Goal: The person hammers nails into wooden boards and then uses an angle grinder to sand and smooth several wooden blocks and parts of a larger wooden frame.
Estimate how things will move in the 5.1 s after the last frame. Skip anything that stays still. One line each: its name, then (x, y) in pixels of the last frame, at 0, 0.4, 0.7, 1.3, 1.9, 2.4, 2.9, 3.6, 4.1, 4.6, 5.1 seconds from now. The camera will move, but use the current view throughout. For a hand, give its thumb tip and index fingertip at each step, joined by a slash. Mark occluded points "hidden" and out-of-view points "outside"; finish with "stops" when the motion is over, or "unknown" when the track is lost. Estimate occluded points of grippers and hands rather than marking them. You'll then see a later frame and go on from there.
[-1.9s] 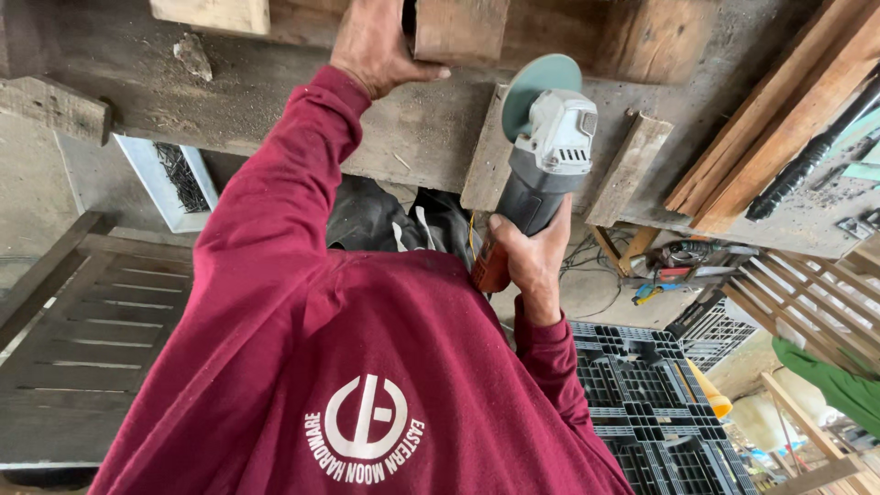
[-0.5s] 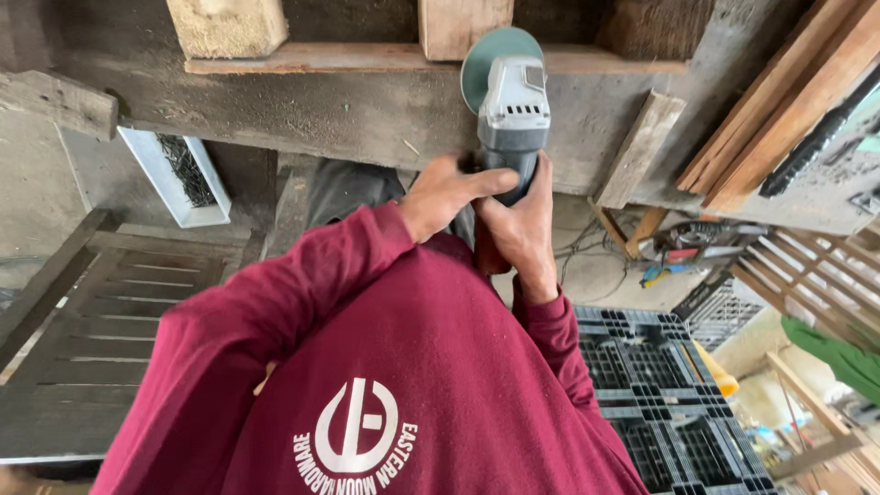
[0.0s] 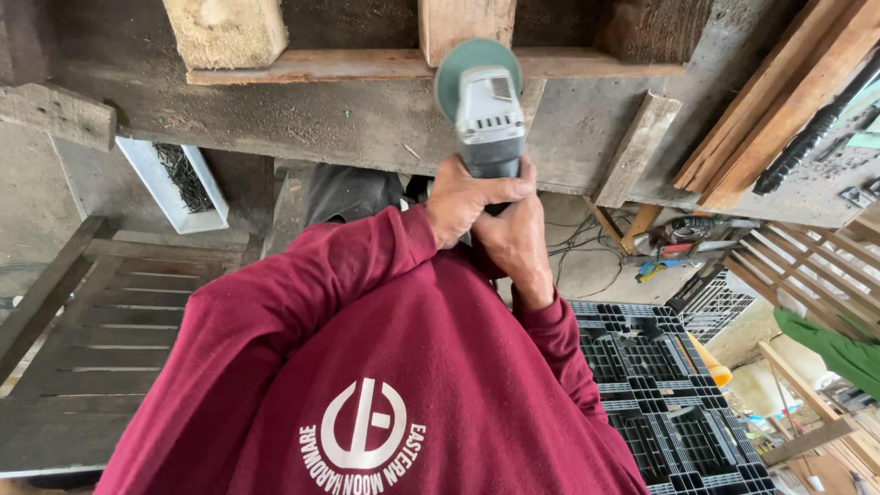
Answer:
angle grinder with green disc: (490, 135) (478, 128) (487, 123) (472, 110) (472, 86) (478, 33) (464, 22) (488, 40) (499, 24) (499, 36) (492, 35)
left hand: (523, 185)/(521, 160) (510, 179)/(508, 158) (516, 178)/(514, 158) (503, 165)/(501, 144) (500, 141)/(504, 126) (503, 97)/(507, 82) (502, 85)/(504, 68) (520, 97)/(520, 86) (523, 93)/(523, 82) (526, 95)/(524, 83) (527, 89)/(527, 75)
right hand: (464, 198)/(512, 146) (453, 212)/(510, 138) (456, 208)/(513, 140) (441, 195)/(507, 122) (442, 171)/(512, 100) (446, 131)/(517, 49) (443, 121)/(514, 33) (452, 128)/(523, 62) (458, 122)/(526, 60) (457, 121)/(523, 59) (455, 116)/(526, 48)

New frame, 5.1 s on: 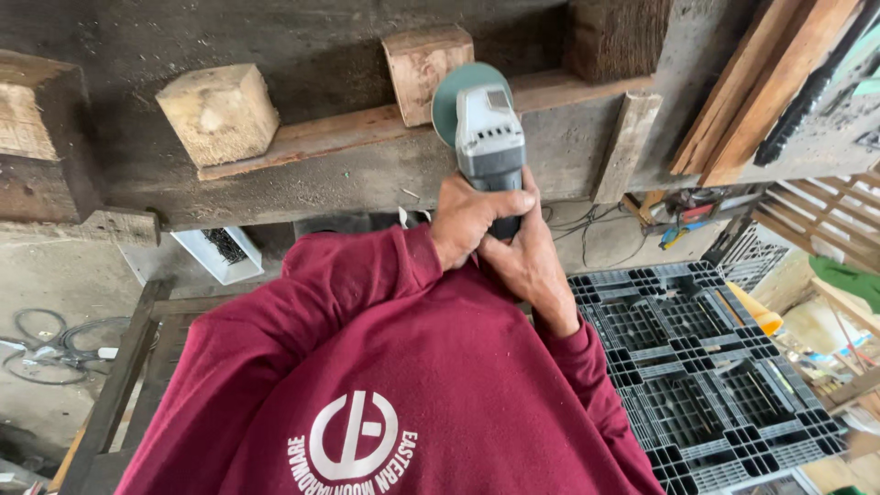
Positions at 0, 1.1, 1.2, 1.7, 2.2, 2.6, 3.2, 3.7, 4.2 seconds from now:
angle grinder with green disc: (490, 151) (481, 139) (478, 149) (487, 147) (497, 160) (456, 177) (453, 178) (443, 165) (452, 143)
left hand: (528, 193)/(526, 175) (519, 189)/(515, 173) (521, 190)/(516, 170) (524, 197)/(523, 183) (536, 201)/(534, 185) (505, 213)/(498, 184) (504, 213)/(497, 188) (496, 203)/(492, 182) (502, 184)/(500, 162)
right hand: (470, 227)/(521, 151) (468, 225)/(516, 148) (467, 226)/(513, 148) (471, 233)/(518, 159) (490, 239)/(532, 160) (480, 253)/(505, 163) (472, 254)/(497, 167) (467, 240)/(492, 154) (468, 228)/(499, 134)

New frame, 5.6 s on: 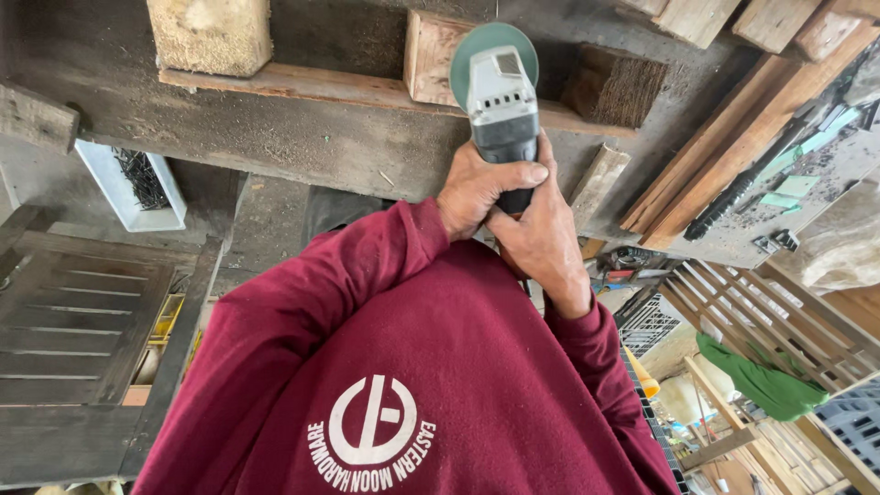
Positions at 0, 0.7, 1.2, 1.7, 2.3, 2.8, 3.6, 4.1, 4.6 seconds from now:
angle grinder with green disc: (503, 118) (479, 134) (493, 146) (493, 122) (472, 125) (473, 181) (503, 174) (457, 148) (465, 135)
left hand: (538, 172)/(537, 153) (514, 187)/(508, 169) (527, 189)/(515, 159) (526, 178)/(521, 160) (508, 180)/(504, 165) (502, 230)/(499, 205) (531, 222)/(532, 201) (495, 198)/(494, 180) (504, 186)/(505, 163)
right hand: (488, 203)/(546, 126) (464, 223)/(513, 153) (473, 222)/(526, 155) (476, 215)/(527, 142) (463, 216)/(510, 145) (454, 259)/(502, 187) (485, 245)/(536, 183) (455, 232)/(501, 156) (460, 219)/(511, 144)

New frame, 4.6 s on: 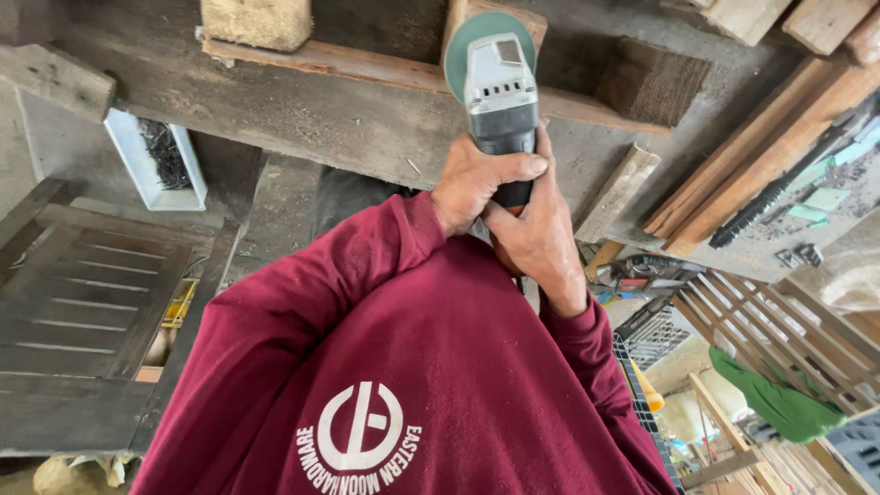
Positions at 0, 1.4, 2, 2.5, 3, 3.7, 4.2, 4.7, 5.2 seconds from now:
angle grinder with green disc: (500, 109) (398, 161) (524, 188) (644, 202) (720, 195) (723, 161) (737, 145) (734, 162) (746, 138)
left hand: (539, 165)/(540, 141) (445, 200)/(437, 175) (558, 229)/(551, 203) (663, 244)/(660, 223) (728, 239)/(723, 214) (732, 206)/(720, 195) (749, 198)/(737, 185) (755, 203)/(745, 189) (759, 189)/(747, 177)
right hand: (489, 199)/(548, 121) (422, 243)/(448, 155) (516, 257)/(563, 189) (608, 258)/(667, 208) (667, 244)/(733, 207) (692, 219)/(743, 177) (699, 214)/(749, 173) (702, 215)/(751, 176) (708, 203)/(754, 163)

